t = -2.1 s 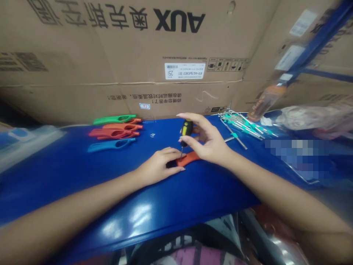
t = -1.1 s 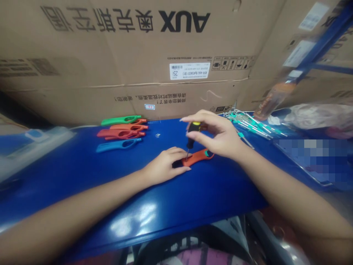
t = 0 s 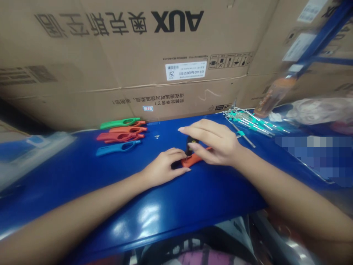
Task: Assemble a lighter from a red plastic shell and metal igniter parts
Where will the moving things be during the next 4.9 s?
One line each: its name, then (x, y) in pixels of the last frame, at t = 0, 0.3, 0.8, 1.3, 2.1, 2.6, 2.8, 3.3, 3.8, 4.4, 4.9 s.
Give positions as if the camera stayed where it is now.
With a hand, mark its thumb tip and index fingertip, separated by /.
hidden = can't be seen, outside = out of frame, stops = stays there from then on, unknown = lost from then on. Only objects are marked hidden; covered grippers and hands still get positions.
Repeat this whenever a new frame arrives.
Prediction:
black and yellow screwdriver: (190, 145) (190, 150) (189, 143) (193, 141) (193, 140) (193, 140) (194, 141) (191, 141) (195, 141) (189, 142) (200, 131)
right hand: (190, 145)/(178, 136) (191, 148)/(176, 137) (192, 141)/(179, 133) (192, 135)/(183, 127) (195, 132)/(176, 130) (185, 140)/(179, 130) (191, 135)/(181, 132) (187, 140)/(178, 127) (188, 139)/(181, 128) (185, 141)/(176, 132) (192, 134)/(195, 121)

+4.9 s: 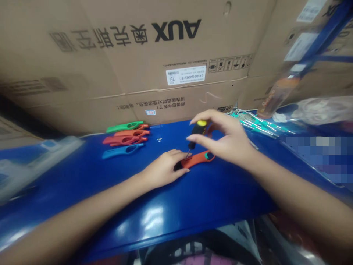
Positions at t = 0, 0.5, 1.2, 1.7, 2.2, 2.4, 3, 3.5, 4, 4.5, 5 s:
red-orange lighter with metal nozzle: (196, 158) (188, 138) (177, 123) stops
black and yellow screwdriver: (196, 135) (242, 123) hidden hidden (247, 136) stops
green plastic shell half (cover): (125, 127) (125, 127) (125, 127) (128, 125) (186, 153) (191, 160) (189, 151) (192, 148) (190, 149) (188, 145) (188, 145)
green plastic shell half (base): (125, 128) (125, 128) (125, 128) (127, 126) (186, 155) (191, 163) (189, 153) (199, 143) (198, 161) stops
left hand: (188, 170)/(192, 157) (174, 145)/(180, 140) (163, 125)/(164, 122) (132, 127)/(131, 130) (188, 155)/(185, 155) (198, 165)/(198, 161) (182, 157)/(183, 144) (182, 156)/(181, 142) (184, 154)/(184, 146) (187, 165)/(193, 159) (178, 158)/(191, 156)
right hand: (190, 137)/(193, 125) (233, 122)/(240, 124) unknown

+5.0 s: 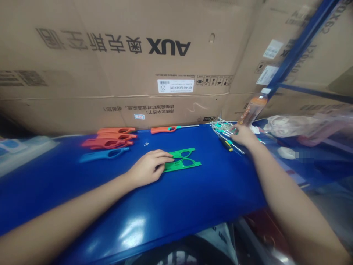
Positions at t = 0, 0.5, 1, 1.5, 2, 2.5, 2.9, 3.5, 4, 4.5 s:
green plastic shell half (base): (181, 164) (181, 164) (181, 164) (181, 164) (181, 164) (174, 162) stops
metal igniter tube with wires: (234, 130) (231, 122) (194, 148) (189, 155) (189, 159) (189, 159) (189, 162) stops
left hand: (164, 163)/(176, 162) (172, 171)/(179, 162) (171, 165)/(174, 155) (171, 160)/(172, 158) (169, 161)/(174, 156) (169, 162)/(176, 158) stops
right hand: (231, 137)/(229, 133) (229, 124)/(229, 123) (197, 149)/(196, 152) (193, 157)/(190, 156) (193, 161)/(195, 161) (194, 160)/(189, 161) (194, 164)/(189, 164) (194, 164)/(188, 164) (189, 162)/(192, 163) (189, 165)/(193, 164)

